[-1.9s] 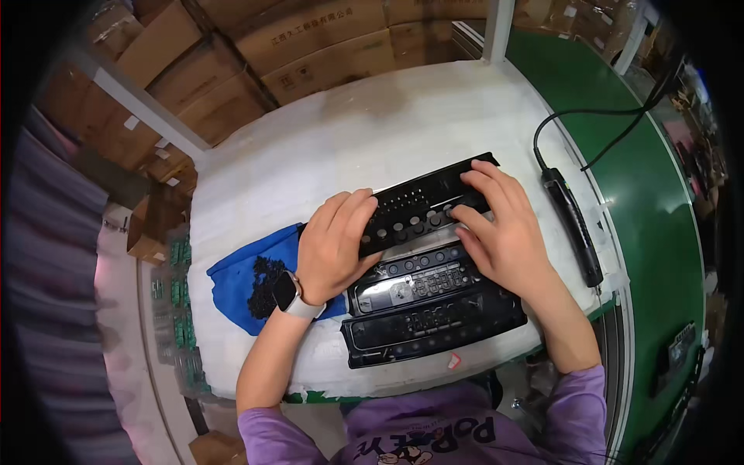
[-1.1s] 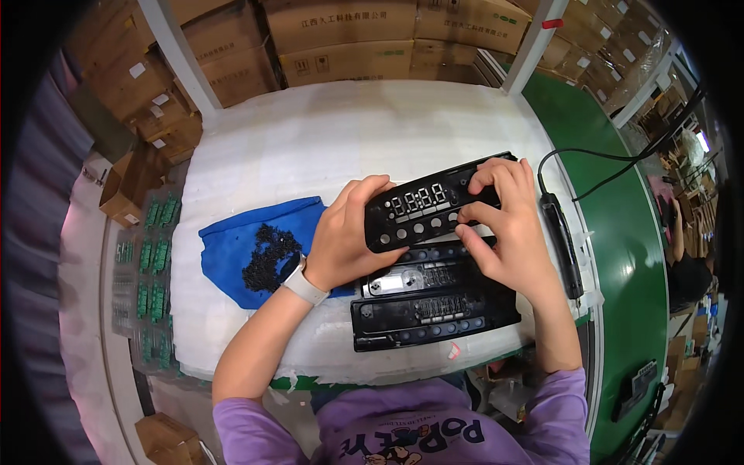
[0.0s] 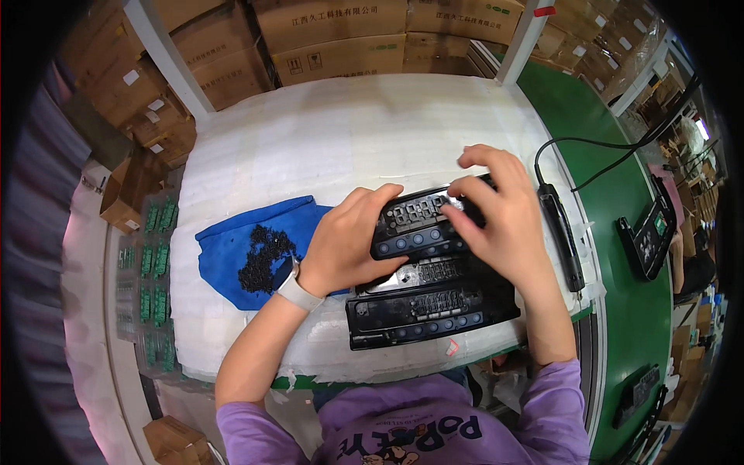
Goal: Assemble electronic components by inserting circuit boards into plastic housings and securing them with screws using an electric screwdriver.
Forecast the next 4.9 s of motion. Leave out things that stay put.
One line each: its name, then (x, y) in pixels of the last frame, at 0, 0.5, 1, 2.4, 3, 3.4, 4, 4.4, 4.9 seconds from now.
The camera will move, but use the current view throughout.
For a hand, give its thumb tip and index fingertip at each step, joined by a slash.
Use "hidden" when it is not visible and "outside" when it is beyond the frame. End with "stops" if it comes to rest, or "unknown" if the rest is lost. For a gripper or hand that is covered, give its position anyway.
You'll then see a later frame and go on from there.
black plastic housing: (439, 217) (423, 214) (432, 215) stops
green circuit board: hidden hidden hidden hidden hidden hidden (139, 265) (366, 268) (423, 204)
green circuit board: hidden hidden hidden hidden hidden hidden (140, 265) (353, 264) (407, 211)
green circuit board: hidden hidden hidden hidden hidden hidden (138, 266) (345, 278) (407, 208)
left hand: (400, 254)/(401, 190) (404, 241)/(403, 183) (149, 317)/(141, 316) (171, 314)/(157, 311) (161, 318)/(147, 317) (154, 322)/(144, 321) (131, 282)/(143, 277) (352, 285)/(364, 266) (424, 193)/(432, 204)
right hand: (456, 215)/(464, 197) (465, 214)/(463, 181) (463, 220)/(458, 190) (277, 366)/(260, 360) (277, 371)/(259, 364) (260, 377)/(247, 361) (254, 380)/(229, 365) (401, 299)/(372, 277) (446, 210)/(440, 171)

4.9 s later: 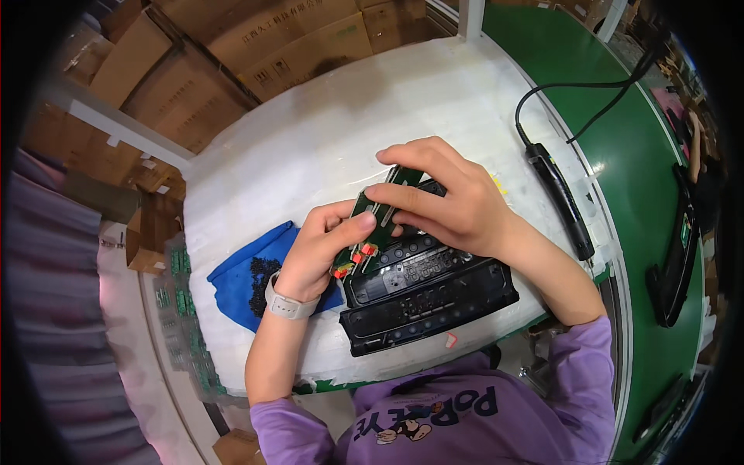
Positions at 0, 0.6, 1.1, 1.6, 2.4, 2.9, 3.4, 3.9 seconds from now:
green circuit board: (379, 219) (402, 211) (400, 223) stops
green circuit board: (371, 224) (313, 199) (320, 198) (364, 199) (421, 258) (413, 258) stops
green circuit board: (360, 230) (296, 203) (306, 201) (344, 199) (320, 236) (330, 233) (346, 252) (398, 296)
left hand: (373, 211)/(392, 213) (286, 188)/(326, 179) (300, 191)/(336, 184) (367, 215)/(354, 188) (318, 241)/(331, 220) (334, 241)/(342, 222) (336, 249)/(333, 215) (394, 305)/(372, 245)
right hand: (406, 218)/(379, 189) (425, 194)/(410, 186) (421, 210)/(408, 187) (381, 249)/(367, 207) (462, 282)/(440, 257) (439, 282)/(429, 264) (392, 306)/(374, 286) (448, 305)/(426, 285)

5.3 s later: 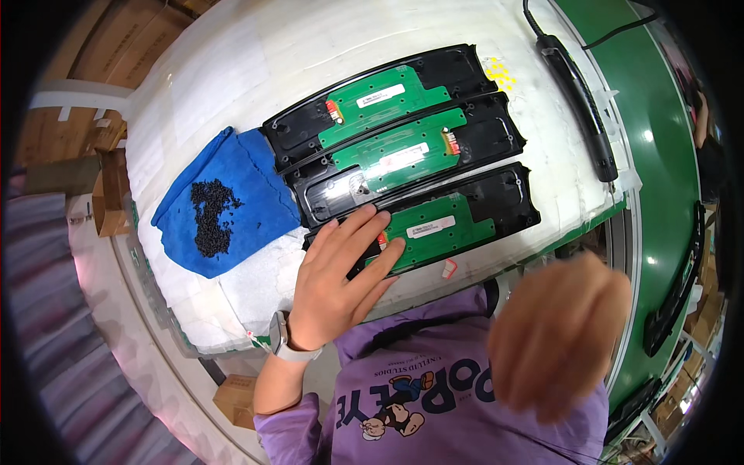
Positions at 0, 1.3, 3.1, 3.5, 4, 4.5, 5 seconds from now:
black electric screwdriver: (579, 108) (579, 108) (568, 86) (579, 107) outside outside outside
left hand: (387, 278)/(398, 246) (171, 224)/(145, 219) (182, 204)/(189, 200) (209, 165)/(228, 158) (300, 125)/(323, 123) (319, 155)/(334, 150) (314, 158)/(326, 147)
right hand: (569, 402)/(545, 391) (470, 354)/(473, 347) (564, 93)/(576, 81) (567, 100)/(583, 89) unknown

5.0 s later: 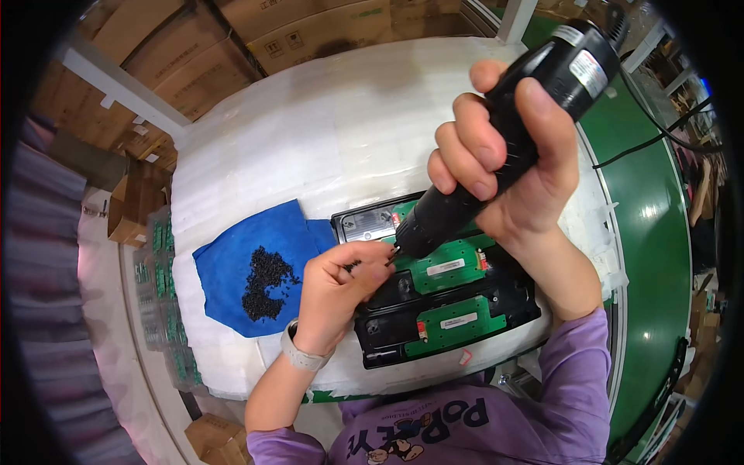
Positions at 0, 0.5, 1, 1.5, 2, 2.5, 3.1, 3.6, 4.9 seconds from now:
black electric screwdriver: (506, 142) (485, 135) (418, 138) (563, 129) (574, 153) (552, 183) (527, 141) (502, 116) (544, 125)
left hand: (382, 264)/(391, 256) (321, 227)/(337, 222) (340, 221)/(353, 216) (344, 241)/(356, 242) (366, 250)/(377, 242) (373, 255)/(386, 257) (354, 242)/(373, 245) (315, 225)/(334, 224) (346, 234)/(359, 230)
right hand: (531, 78)/(467, 68) (412, 176)/(414, 136) (358, 197)/(371, 167) (473, 166)/(458, 127) (629, 144)/(557, 100) (617, 205)/(537, 142) (534, 104)/(484, 93) (448, 136)/(446, 115) (501, 158)/(466, 124)

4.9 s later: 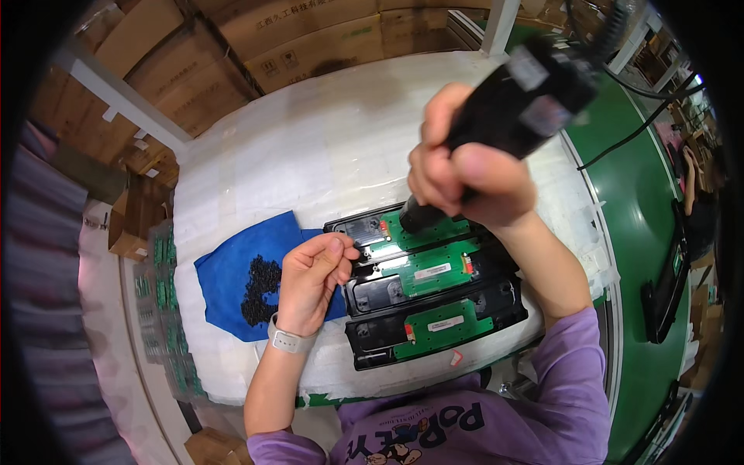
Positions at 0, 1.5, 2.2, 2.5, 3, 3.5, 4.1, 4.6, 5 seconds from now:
black electric screwdriver: (498, 128) (497, 175) (461, 147) (456, 154) (430, 185) (503, 163) (474, 166) (447, 176) (424, 199)
left hand: (338, 241)/(350, 238) (372, 264)/(377, 264) (313, 230)/(324, 222) (320, 226)/(335, 228) (330, 228)/(347, 239) (368, 261)/(376, 251) (365, 258)/(373, 252) (313, 223)/(328, 220) (330, 227)/(343, 231)
right hand: (456, 160)/(430, 134) (525, 166)/(457, 145) (399, 196)/(400, 171) (390, 215)/(394, 186) (377, 243)/(380, 214) (535, 132)/(465, 121) (498, 109)/(459, 115) (396, 214)/(384, 181) (351, 258)/(358, 221)

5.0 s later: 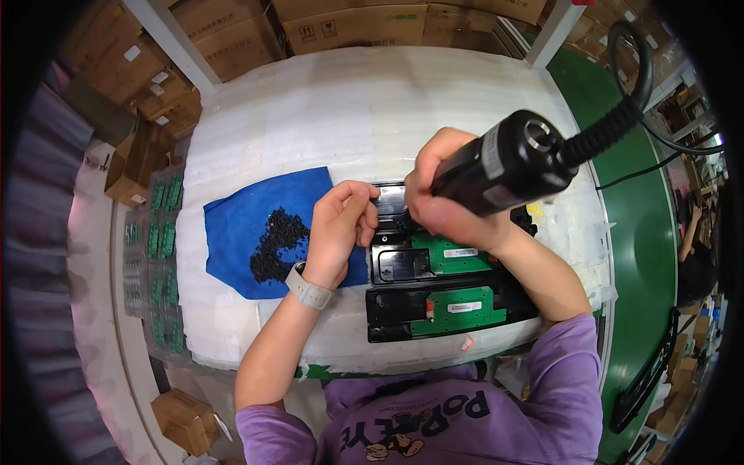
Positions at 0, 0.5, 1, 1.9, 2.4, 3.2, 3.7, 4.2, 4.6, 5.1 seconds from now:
black electric screwdriver: (494, 169) (468, 184) (495, 128) (546, 149) (556, 165) (551, 159) (526, 198) (591, 181) (585, 187) (538, 147)
left hand: (365, 189)/(377, 197) (370, 195)/(378, 192) (373, 201)/(384, 197) (402, 226)/(404, 221) (410, 225)/(412, 235) (353, 189)/(367, 185) (361, 186)/(376, 197) (401, 219)/(398, 225) (420, 237)/(415, 243) (378, 198)/(390, 196)
right hand: (412, 213)/(422, 178) (391, 232)/(393, 184) (453, 136)/(445, 119) (574, 123)/(540, 105) (584, 133)/(554, 115) (501, 182)/(495, 155) (449, 232)/(465, 207) (625, 196)/(577, 152) (621, 187)/(575, 148) (492, 168)/(484, 149)

